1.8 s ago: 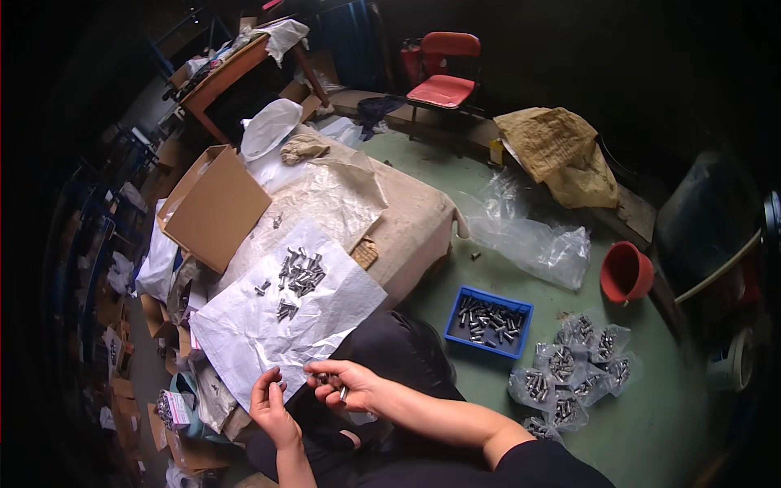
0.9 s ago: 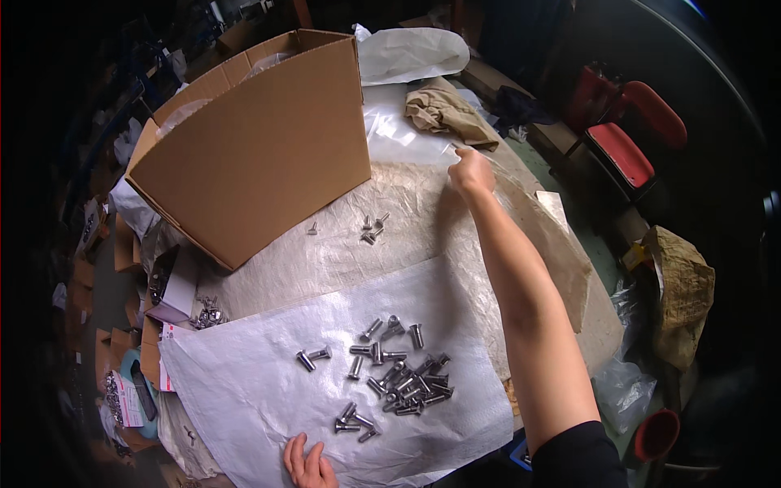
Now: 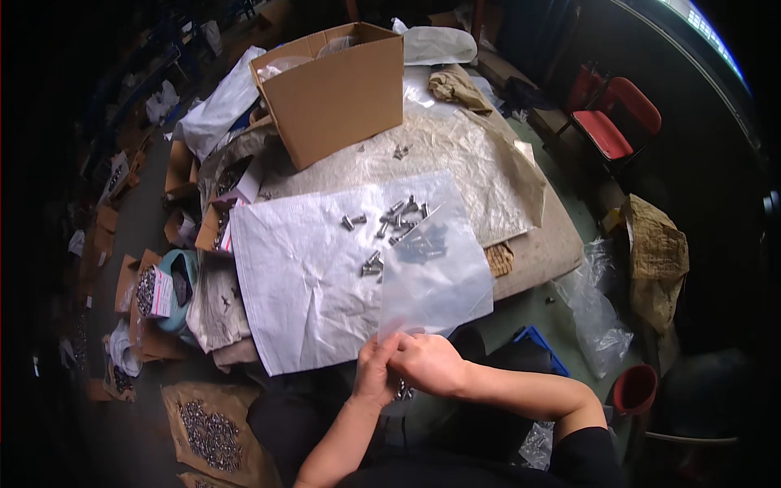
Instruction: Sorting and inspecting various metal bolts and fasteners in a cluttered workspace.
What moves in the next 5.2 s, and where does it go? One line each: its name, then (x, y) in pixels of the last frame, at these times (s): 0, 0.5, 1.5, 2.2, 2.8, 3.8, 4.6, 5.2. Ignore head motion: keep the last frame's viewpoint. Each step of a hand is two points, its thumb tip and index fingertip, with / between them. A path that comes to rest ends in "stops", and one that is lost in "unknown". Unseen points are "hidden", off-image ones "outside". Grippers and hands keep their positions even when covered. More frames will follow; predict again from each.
clear plastic bag: (430, 278) (391, 406) (402, 412) (466, 419) (460, 416) (371, 436) (333, 421) (376, 390)
plastic bag filled with bolts: hidden hidden hidden (405, 380) (405, 380) (405, 380) (396, 389) (595, 450)
few steel bolts: (404, 390) (413, 410) (427, 440) (415, 437) (405, 435) (361, 422) (332, 406) (375, 378)
left hand: (395, 337)/(399, 321) (383, 429)/(385, 416) (392, 428)/(363, 401) (388, 406)/(384, 397) (417, 429)/(418, 413) (315, 425)/(316, 413) (280, 409)/(284, 397) (311, 361)/(317, 348)
right hand: (399, 365)/(401, 360) (388, 451)/(390, 443) (409, 440)/(416, 444) (420, 421)/(416, 415) (402, 407)/(398, 415) (409, 394)/(419, 379) (414, 383)/(407, 382) (631, 468)/(631, 472)

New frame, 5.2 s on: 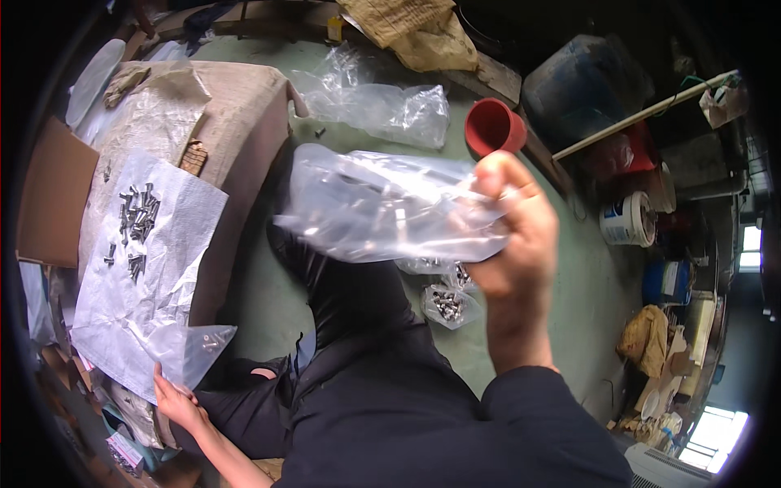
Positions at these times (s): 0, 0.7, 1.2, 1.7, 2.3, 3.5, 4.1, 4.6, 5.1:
clear plastic bag: (185, 351) (180, 333) (210, 321) (237, 333) (226, 335) stops
plastic bag filled with bolts: (384, 207) (531, 262) (485, 245) hidden hidden hidden hidden hidden hidden
few steel bolts: (212, 340) (212, 335) (229, 328) hidden hidden hidden hidden hidden hidden
handful of steel bolts: (142, 220) (142, 220) (142, 220) (142, 220) (142, 220) (138, 222) (113, 233) (123, 289) (148, 357)
left hand: (155, 376)/(157, 363) (147, 355)/(154, 346) (174, 346)/(178, 338) (260, 340)/(257, 344) (272, 344)/(254, 358) (172, 347)/(161, 340) (127, 270)/(139, 253) (132, 285)/(128, 267) (149, 347)/(146, 320)
right hand: (487, 183)/(490, 187) (554, 263)/(554, 261) (500, 253)/(497, 251) (425, 123)/(424, 109) (157, 236)/(140, 209) (155, 225)/(143, 222) (122, 240)/(119, 232) (139, 294)/(126, 293) (155, 325)/(146, 332)

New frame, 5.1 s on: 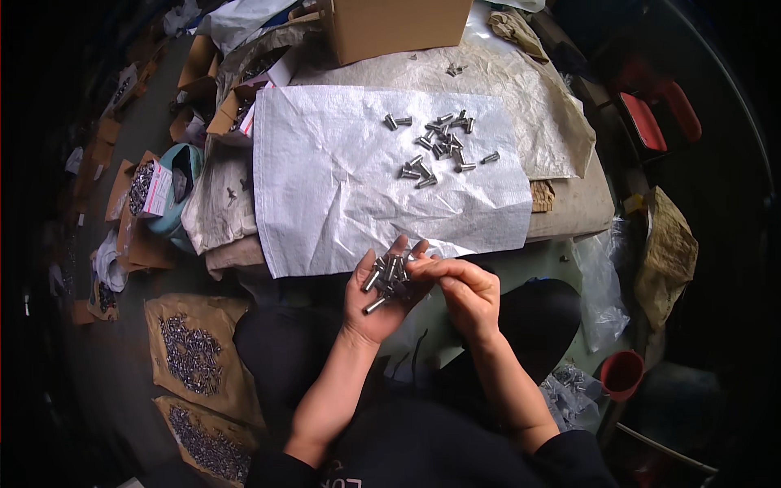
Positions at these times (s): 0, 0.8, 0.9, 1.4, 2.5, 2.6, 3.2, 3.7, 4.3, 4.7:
handful of steel bolts: (389, 276) (375, 384) (375, 384) (379, 370) (373, 358) (372, 358) (376, 362) (380, 364) stops
left hand: (373, 250)/(405, 236) (348, 346)/(385, 332) (348, 345)/(385, 332) (353, 337)/(390, 327) (349, 332)/(381, 308) (348, 332)/(381, 308) (351, 337)/(388, 313) (358, 338)/(397, 318) stops
right hand: (443, 281)/(427, 271) (419, 380)/(434, 349) (418, 381)/(432, 350) (396, 389)/(402, 361) (408, 377)/(408, 364) (406, 377)/(407, 364) (420, 356)/(434, 334) (421, 353)/(429, 340) stops

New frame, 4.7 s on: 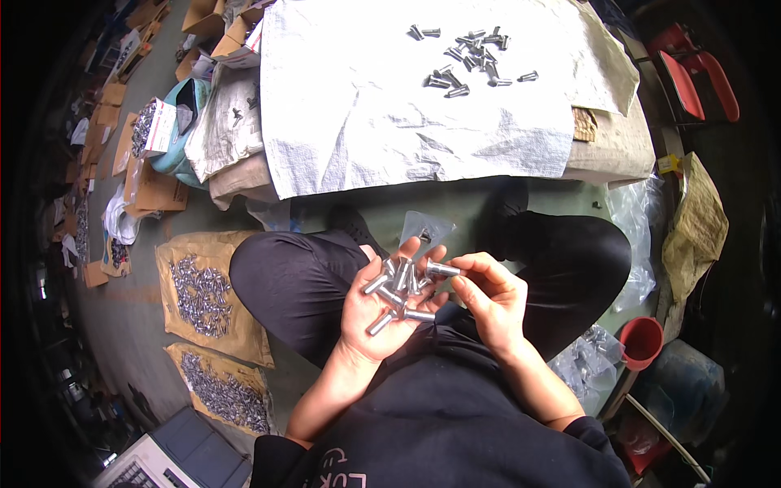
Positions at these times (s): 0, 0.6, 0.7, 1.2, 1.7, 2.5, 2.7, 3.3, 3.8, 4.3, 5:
handful of steel bolts: (399, 290) (394, 290) (394, 291) (392, 294) (405, 306) (405, 303) (405, 305) (407, 314) (398, 308) (400, 314) (397, 315)
steel bolt: (442, 270) (438, 277) (438, 280) (433, 286) (434, 293) (454, 289) hidden hidden hidden hidden hidden
steel bolt: hidden hidden hidden hidden hidden hidden hidden (433, 288) (449, 286) hidden hidden
steel bolt: hidden hidden hidden hidden hidden hidden hidden hidden (411, 282) (420, 284) (427, 281)
left hand: (374, 256)/(417, 241) (412, 282)/(420, 268) (413, 286)/(422, 270) (412, 285)/(420, 271) (410, 283)/(431, 276) (396, 268)/(422, 272) (397, 268)/(419, 274) (396, 272)/(426, 287) (387, 277)/(415, 275) (400, 283)/(426, 272) (404, 285)/(420, 279)
right hand: (454, 281)/(455, 264) (453, 287)/(454, 268) (453, 291)/(453, 272) (445, 295)/(446, 279) (433, 301)/(439, 283) (458, 287)/(454, 271) (437, 304)/(426, 279) (439, 298)/(438, 285) (463, 288)/(455, 276) (437, 285)/(429, 287) (436, 289)/(434, 277)

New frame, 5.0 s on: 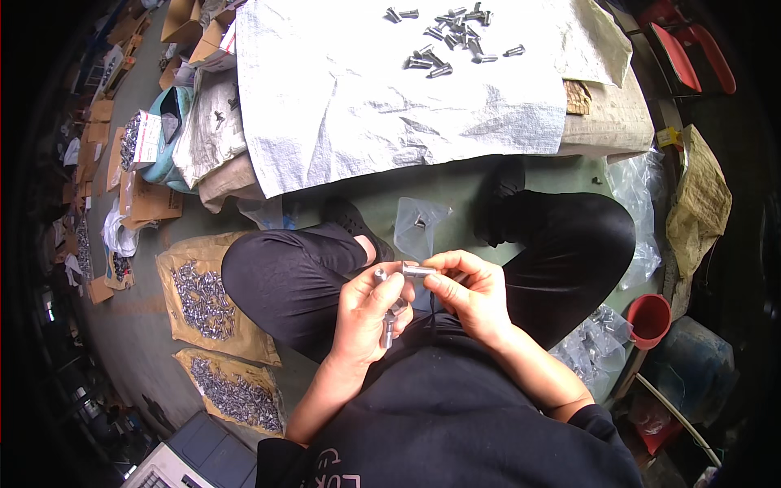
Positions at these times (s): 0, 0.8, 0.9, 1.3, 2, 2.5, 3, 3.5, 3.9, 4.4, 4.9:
steel bolt: (419, 271) (452, 274) hidden hidden hidden hidden hidden hidden hidden hidden hidden
steel bolt: hidden hidden hidden (408, 287) (424, 281) (422, 275) (410, 289) (421, 278) stops
left hand: (394, 276)/(412, 269) (388, 269)/(417, 265) (385, 266)/(420, 260) (377, 263)/(418, 254) (402, 278)/(414, 266) (408, 286)/(413, 259) (416, 293)/(423, 266) (404, 287)/(416, 277) (410, 291)/(412, 268) (411, 294)/(409, 264) (402, 284)/(409, 258)
right hand: (428, 278)/(425, 266) (463, 256)/(449, 261) (443, 265)/(433, 266) (436, 274)/(414, 272) (428, 290)/(435, 271) (431, 288)/(431, 265) (416, 289)/(417, 276) (433, 285)/(433, 263) (431, 284)/(432, 260) (433, 284)/(431, 264) (426, 294)/(428, 278)

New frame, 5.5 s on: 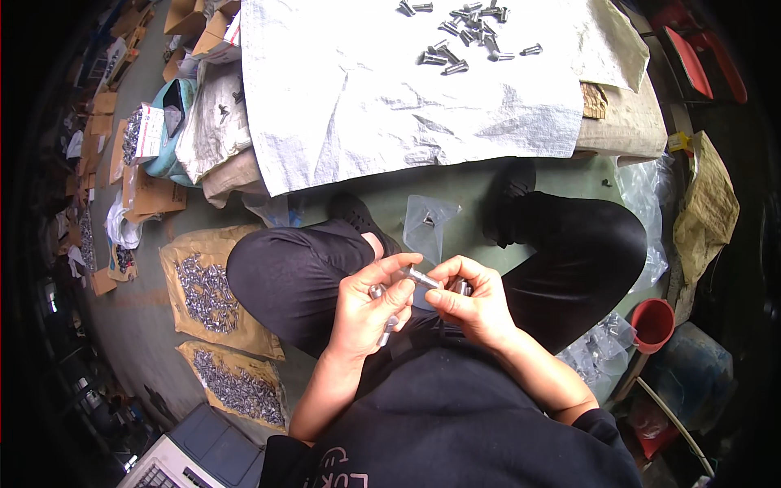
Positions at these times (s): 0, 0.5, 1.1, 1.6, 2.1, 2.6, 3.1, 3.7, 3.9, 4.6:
handful of steel bolts: (383, 310) (377, 277) (217, 117) (214, 74) (218, 56) (227, 1) (301, 126) (375, 215) (387, 220) (386, 239)
steel bolt: (422, 278) (414, 246) (224, 79) (219, 48) (221, 35) outside hidden hidden hidden hidden
steel bolt: hidden hidden hidden hidden hidden hidden hidden (398, 215) (406, 214) (410, 231)
left hand: (409, 281)/(416, 255) (400, 245)/(408, 232) (210, 83)/(219, 80) (204, 51)/(209, 55) (208, 38)/(212, 43) outside (295, 94)/(309, 85) (369, 189)/(378, 175) (381, 187)/(387, 174) (388, 246)/(394, 212)
right hand: (430, 295)/(433, 281) (425, 260)/(424, 256) (442, 146)/(432, 140) (469, 167)/(446, 154) (460, 185)/(437, 172) (459, 187)/(439, 172) (426, 173)/(426, 184) (407, 235)/(406, 200) (412, 229)/(418, 194) (425, 223)/(423, 213)

